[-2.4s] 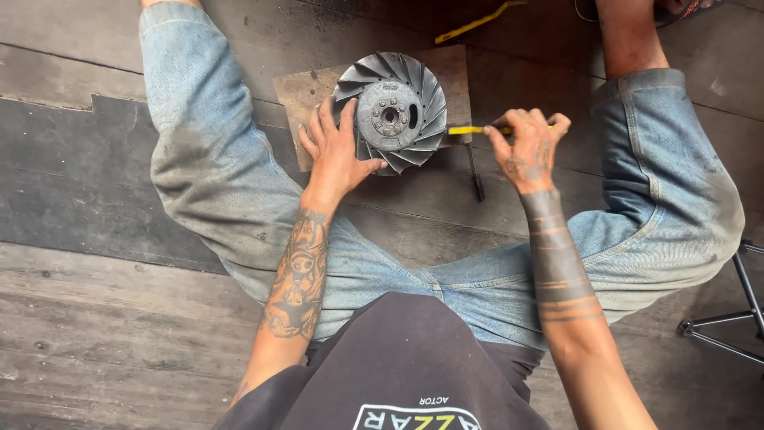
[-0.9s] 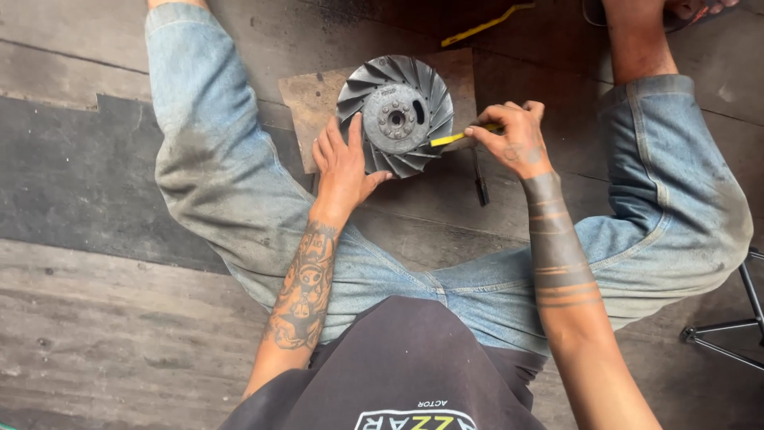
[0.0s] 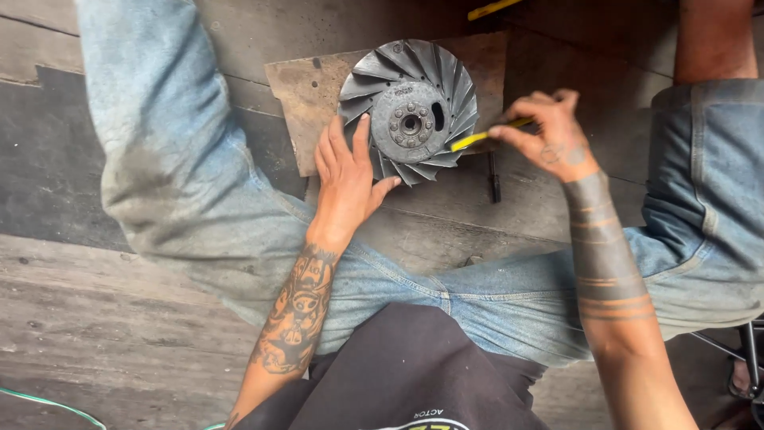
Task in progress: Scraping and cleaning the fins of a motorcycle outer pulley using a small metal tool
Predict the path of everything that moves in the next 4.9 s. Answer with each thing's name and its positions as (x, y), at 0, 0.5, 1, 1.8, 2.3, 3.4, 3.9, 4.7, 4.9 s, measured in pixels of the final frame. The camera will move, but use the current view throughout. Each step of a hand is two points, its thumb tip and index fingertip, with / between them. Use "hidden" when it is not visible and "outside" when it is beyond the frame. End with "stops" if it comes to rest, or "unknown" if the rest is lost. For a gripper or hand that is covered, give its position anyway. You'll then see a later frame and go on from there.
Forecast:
gray finned metal pulley: (408, 113) (411, 123) (412, 128) stops
yellow-handled wire brush: (494, 133) (571, 108) (545, 143) stops
small black-handled screwdriver: (493, 176) (493, 176) (489, 186) (504, 147) (507, 142) (492, 152) (487, 156) (495, 153) (495, 155)
left hand: (399, 188)/(364, 120) (401, 190)/(370, 128) (407, 182)/(412, 90) (422, 180)/(420, 81) stops
right hand: (494, 138)/(507, 131) (574, 131)/(584, 129) (485, 198)/(502, 189) (521, 159)/(512, 145) (523, 149)/(513, 140) (494, 158)/(501, 153) stops

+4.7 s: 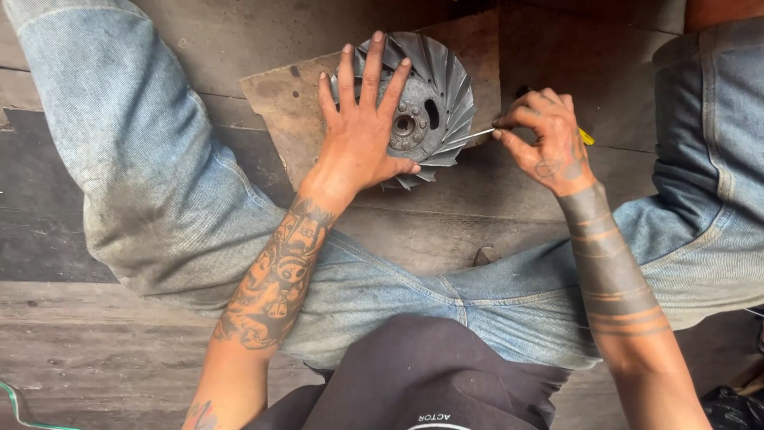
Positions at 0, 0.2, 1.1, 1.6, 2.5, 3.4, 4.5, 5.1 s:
small black-handled screwdriver: (497, 130) (497, 132) (484, 141) (481, 158) (493, 155) (507, 135) (490, 168) (487, 165)
left hand: (417, 171)/(405, 59) (416, 170)/(405, 59) (413, 170)/(402, 59) (403, 178)/(405, 60) (409, 171)/(398, 60) (406, 174)/(384, 69) (396, 180)/(391, 69) (398, 181)/(383, 69)
right hand: (495, 136)/(501, 131) (494, 139)/(501, 134) (485, 145)/(494, 140) (488, 159)/(494, 156) (491, 162)/(495, 158) (503, 141)/(514, 140) (489, 172)/(494, 170) (486, 173)/(489, 168)

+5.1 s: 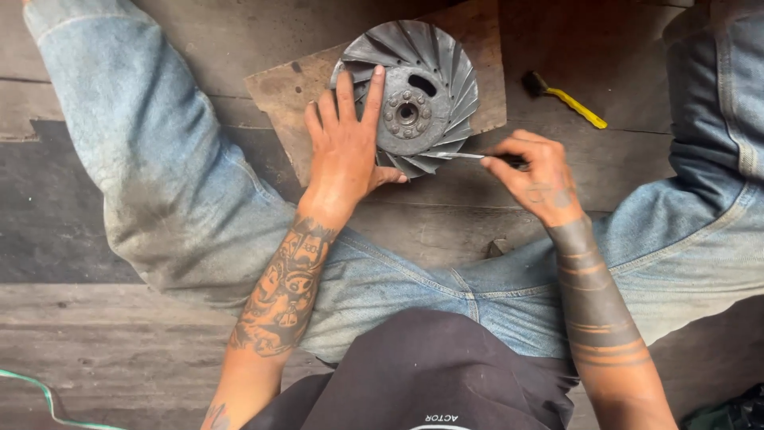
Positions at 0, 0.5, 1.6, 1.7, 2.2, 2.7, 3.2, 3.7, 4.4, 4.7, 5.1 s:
small black-handled screwdriver: (487, 156) (469, 159) (471, 165) (485, 162) (488, 172) (477, 167) (499, 170) (476, 166) (483, 169) (486, 159) (495, 170)
left hand: (400, 177)/(376, 67) (402, 179)/(376, 69) (390, 176)/(375, 72) (388, 175)/(375, 73) (391, 162)/(356, 61) (384, 152)/(359, 69) (389, 151)/(354, 77) (361, 121)/(352, 96) (353, 124)/(352, 118) (349, 128)/(348, 128) (344, 134)/(344, 127)
right hand: (486, 164)/(489, 159) (470, 164)/(474, 158) (474, 169)/(478, 163) (480, 167)/(486, 163) (486, 180)/(491, 179) (474, 172)/(476, 166) (497, 175)/(501, 170) (475, 170)/(477, 167) (479, 174)/(480, 169) (478, 166)/(479, 162) (488, 173)/(489, 170)

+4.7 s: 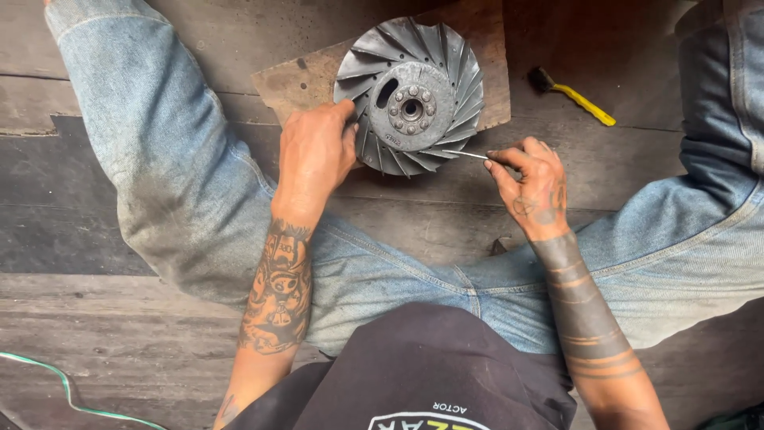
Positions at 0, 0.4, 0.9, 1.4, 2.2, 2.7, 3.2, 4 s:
small black-handled screwdriver: (491, 159) (499, 170) (481, 173) (497, 172) (501, 169) (468, 167) (486, 170) (489, 184)
left hand: (351, 128)/(351, 127) (347, 133)/(347, 127) (359, 147)/(358, 124) (358, 113)/(347, 90) (353, 107)/(355, 82) (354, 104)/(354, 86) (351, 105)/(353, 88) (353, 114)/(355, 95)
right hand: (482, 165)/(483, 161) (491, 173)/(493, 170) (481, 175)/(481, 169) (486, 175)/(488, 170) (495, 172)/(495, 164) (470, 173)/(468, 161) (483, 172)/(481, 162) (500, 182)/(501, 168)

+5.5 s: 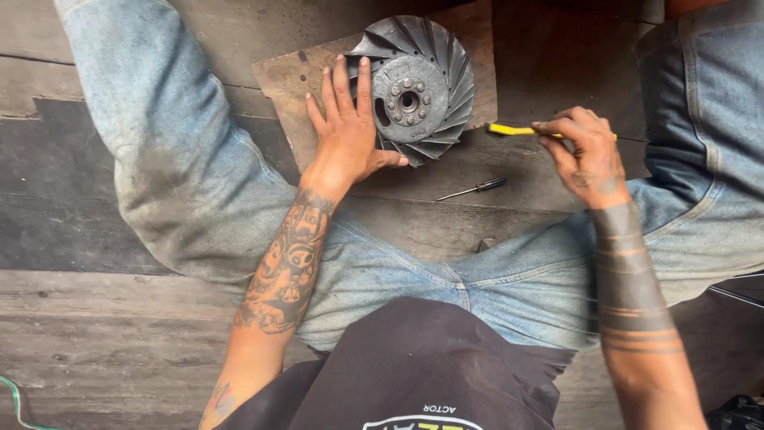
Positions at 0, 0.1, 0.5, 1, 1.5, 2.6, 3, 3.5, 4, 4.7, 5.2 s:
yellow-handled wire brush: (549, 131) (525, 128) (533, 127) (492, 117) (521, 123) (463, 153) (464, 156) (453, 148) (471, 160) (504, 181) (440, 170)
left hand: (406, 160)/(359, 63) (406, 162)/(359, 64) (407, 166)/(361, 66) (405, 165)/(362, 64) (403, 168)/(363, 65) (405, 168)/(361, 68) (404, 167)/(362, 69) (404, 168)/(360, 67) (404, 168)/(360, 67) (394, 167)/(366, 65) (382, 166)/(365, 66)
right hand: (538, 142)/(530, 128) (523, 140)/(514, 125) (528, 137)/(518, 126) (491, 133)/(475, 124) (517, 135)/(504, 128) (465, 163)/(455, 152) (471, 168)/(462, 156) (463, 159)/(449, 147) (477, 169)/(468, 159) (501, 189)/(498, 176) (436, 180)/(434, 165)

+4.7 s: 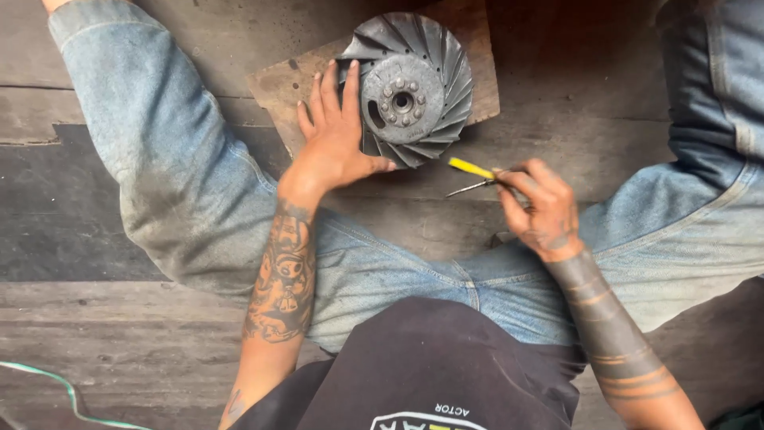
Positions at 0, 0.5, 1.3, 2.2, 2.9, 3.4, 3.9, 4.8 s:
yellow-handled wire brush: (499, 179) (430, 173) (474, 175) (444, 164) (431, 164) (425, 162) (427, 163) (459, 183)
left hand: (390, 168)/(350, 67) (377, 168)/(348, 68) (387, 163)/(345, 75) (387, 168)/(344, 76) (389, 174)/(345, 82) (393, 174)/(344, 86) (395, 174)/(340, 90) (376, 154)/(345, 105)
right hand: (500, 185)/(496, 172) (430, 180)/(428, 165) (483, 183)/(471, 170) (449, 174)/(442, 169) (438, 175)/(429, 168) (440, 172)/(426, 159) (442, 173)/(428, 160) (466, 197)/(454, 184)

